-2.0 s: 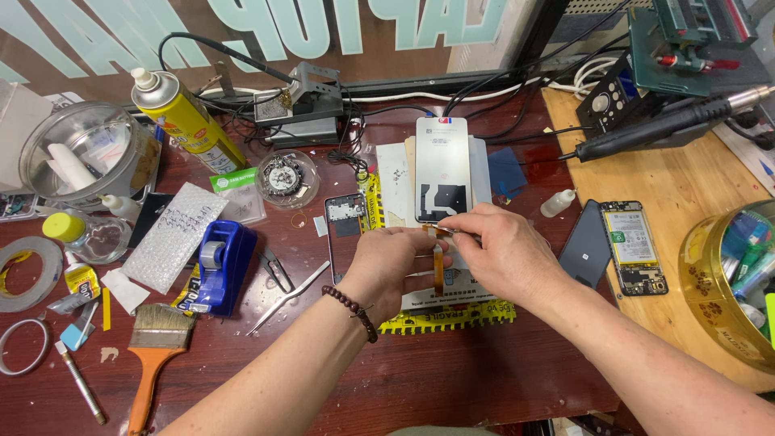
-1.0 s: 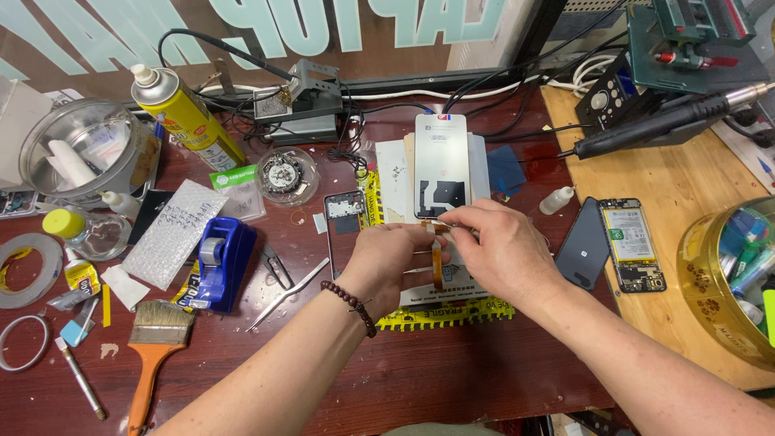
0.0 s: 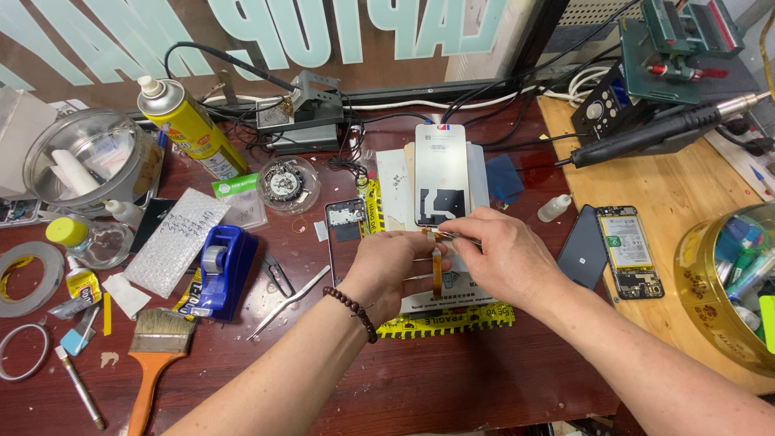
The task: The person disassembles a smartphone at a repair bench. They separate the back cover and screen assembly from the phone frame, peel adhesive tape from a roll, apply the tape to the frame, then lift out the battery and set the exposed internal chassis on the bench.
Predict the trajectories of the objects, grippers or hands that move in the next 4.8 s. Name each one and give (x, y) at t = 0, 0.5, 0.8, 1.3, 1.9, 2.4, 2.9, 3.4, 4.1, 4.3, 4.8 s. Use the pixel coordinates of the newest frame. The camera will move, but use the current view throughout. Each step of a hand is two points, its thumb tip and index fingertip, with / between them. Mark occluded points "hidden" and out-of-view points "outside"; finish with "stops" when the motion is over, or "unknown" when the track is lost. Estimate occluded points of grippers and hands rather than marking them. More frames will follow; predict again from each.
phone screen assembly with orange flex cable: (441, 176) (441, 175) (442, 175) (442, 175) (442, 175) (441, 175) (442, 175) (442, 175) (441, 180) (441, 180) (444, 199)
thin brass-handled tool: (460, 237) (460, 238) (462, 236) (459, 235) (459, 236) (460, 236) (451, 233) (493, 215) (507, 248) (518, 253) (518, 253)
left hand: (430, 242)/(438, 240) (430, 242)/(436, 241) (431, 243)/(438, 240) (431, 241)/(438, 240) (429, 242)/(437, 239) (430, 244)/(438, 240) (430, 243)/(437, 240) (431, 241)/(437, 239) (394, 184)/(392, 180) (400, 152)/(389, 142) (438, 151)/(434, 140)
right hand: (458, 241)/(444, 229) (458, 240)/(443, 229) (458, 239)/(443, 228) (457, 237)/(441, 227) (456, 239)/(440, 228) (456, 238)/(441, 228) (453, 238)/(442, 229) (492, 219)/(482, 203) (516, 252)/(518, 245) (521, 225)/(524, 220) (496, 166)/(498, 160)

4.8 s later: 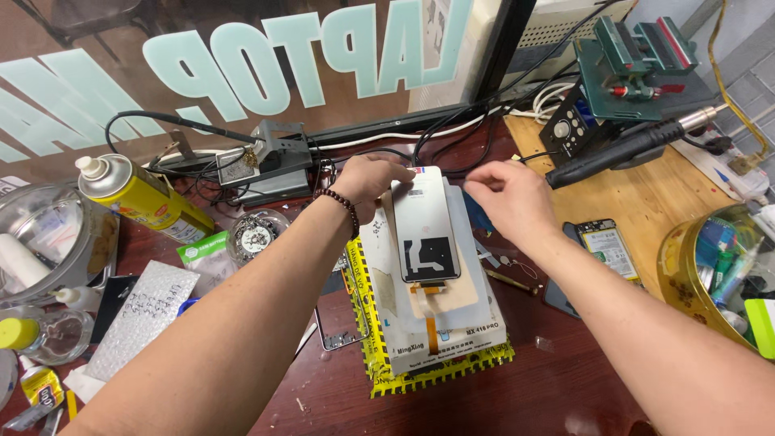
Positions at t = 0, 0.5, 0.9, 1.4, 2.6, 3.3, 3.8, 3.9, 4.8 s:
phone screen assembly with orange flex cable: (425, 224) (431, 231) (429, 230) (423, 213) (414, 184) (418, 201) (427, 213) stops
left hand: (412, 176)/(407, 164) (415, 183)/(414, 172) (413, 179)/(413, 172) (405, 160)/(403, 154) (402, 188)/(414, 188) (402, 202)/(427, 206) (411, 205)/(439, 203) (412, 205)/(441, 204) (412, 221)/(441, 210)
right hand: (472, 187)/(473, 180) (429, 181)/(431, 172) (432, 180)/(436, 159) (438, 202)/(443, 187) (448, 229)/(454, 181) (425, 228)/(427, 213) (422, 219)/(427, 213) stops

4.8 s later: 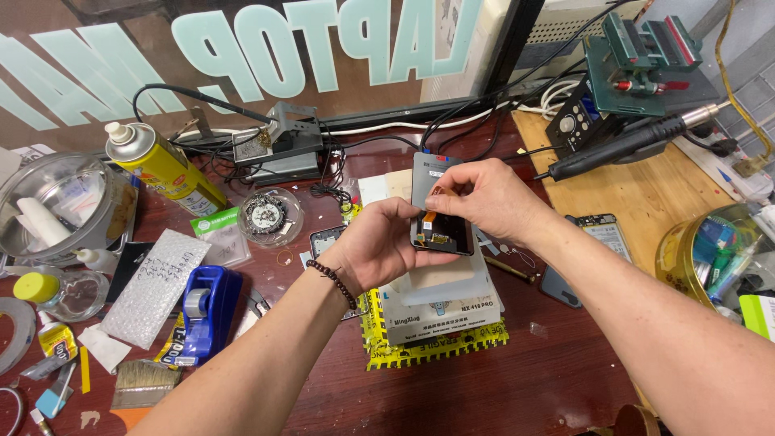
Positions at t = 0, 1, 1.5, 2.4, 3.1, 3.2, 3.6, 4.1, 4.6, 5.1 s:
phone screen assembly with orange flex cable: (436, 203) (437, 205) (438, 206) (429, 177) (434, 179) stops
left hand: (416, 207)/(445, 199) (422, 220)/(445, 206) (425, 222)/(448, 206) (426, 207)/(440, 181) (420, 216)/(439, 193) (426, 218)/(438, 193) (432, 208)/(439, 198) (431, 208)/(437, 198) (434, 201)/(439, 198) (434, 231)/(437, 202)
right hand: (429, 203)/(432, 205) (429, 206)/(432, 202) (432, 208)/(435, 202) (466, 218)/(469, 197) (452, 226)/(454, 204) (450, 227)/(453, 206) (455, 227)/(457, 206) (452, 223)/(451, 216) (454, 224)/(452, 219) (460, 219)/(445, 222)

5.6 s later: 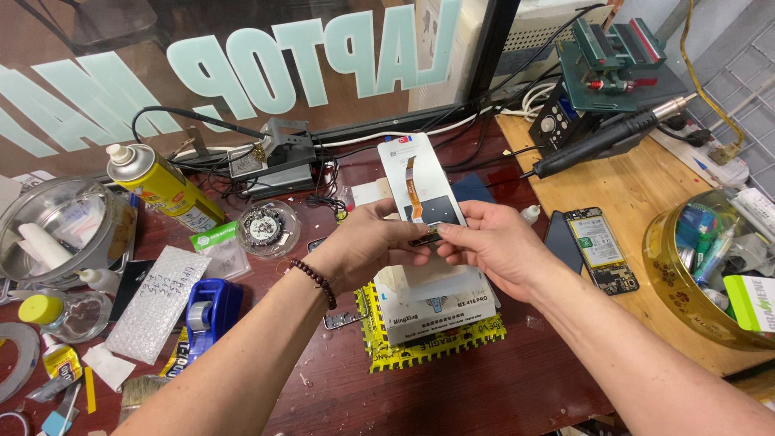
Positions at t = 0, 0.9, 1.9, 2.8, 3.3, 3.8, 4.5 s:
phone screen assembly with orange flex cable: (419, 188) (420, 176) (412, 209) (423, 239) (414, 243) (410, 238) (407, 239)
left hand: (423, 229)/(424, 215) (422, 229)/(425, 214) (403, 209)/(414, 206) (423, 196)/(431, 189) (423, 197)/(434, 191) (427, 187)/(431, 188) (428, 190)/(429, 194)
right hand: (443, 226)/(435, 220) (443, 224)/(438, 220) (443, 198)/(432, 194) (437, 170)/(435, 164) (437, 179)/(441, 171) (436, 165)/(443, 165) (435, 174)/(440, 167)

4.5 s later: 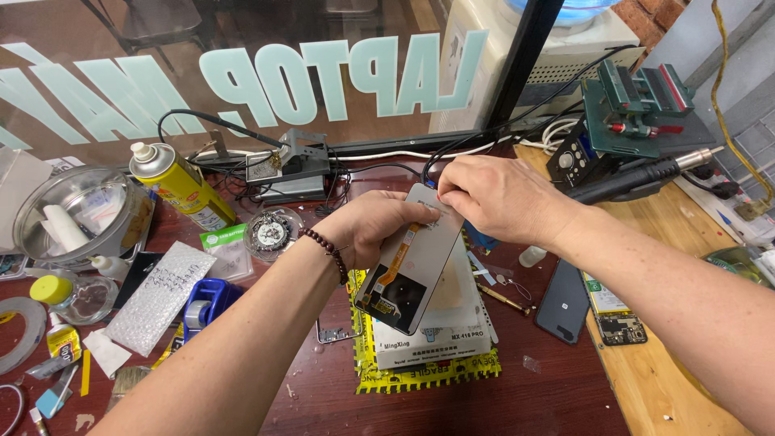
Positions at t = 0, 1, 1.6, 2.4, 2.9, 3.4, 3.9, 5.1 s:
phone screen assembly with orange flex cable: (411, 259) (417, 253) (408, 262) (422, 251) (423, 253) (420, 234) (414, 230) (566, 290)
open phone chassis with battery: (615, 311) (615, 311) (615, 311) (615, 311) (615, 311) (615, 311) (615, 311) (583, 291)
left hand: (437, 213)/(437, 216) (441, 204)/(442, 208) (437, 215)/(439, 221) (432, 202)/(441, 207) (428, 201)/(438, 210) (393, 205)/(407, 208) (391, 213)/(395, 214) (524, 278)/(525, 271)
right hand: (445, 198)/(451, 192) (449, 182)/(447, 192) (461, 157)/(459, 160) (506, 161)/(499, 148) (455, 175)/(448, 179) (437, 223)/(429, 223) (430, 218)/(421, 216) (562, 316)/(609, 280)

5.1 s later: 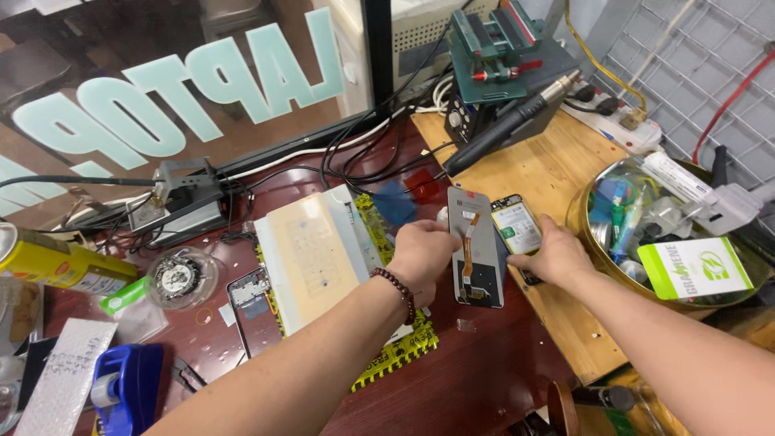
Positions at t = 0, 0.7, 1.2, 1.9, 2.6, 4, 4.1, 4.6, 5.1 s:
phone screen assembly with orange flex cable: (476, 248) (483, 251) (490, 232) stops
open phone chassis with battery: (519, 235) (527, 222) (500, 185) (284, 218) (282, 234) (280, 222) (279, 221) (278, 222) (286, 222)
left hand: (460, 241)/(460, 233) (462, 253)/(457, 244) (436, 192)/(460, 210) (313, 229)/(320, 205) (319, 226)/(332, 208) (319, 216)/(331, 201) stops
right hand: (513, 262)/(546, 215) (513, 248)/(546, 212) (510, 238)/(516, 158) (364, 201)/(361, 186) (347, 224)/(355, 212) (339, 218)/(348, 206) (348, 210)/(357, 204) (348, 204)/(358, 189) (362, 187)/(369, 196)

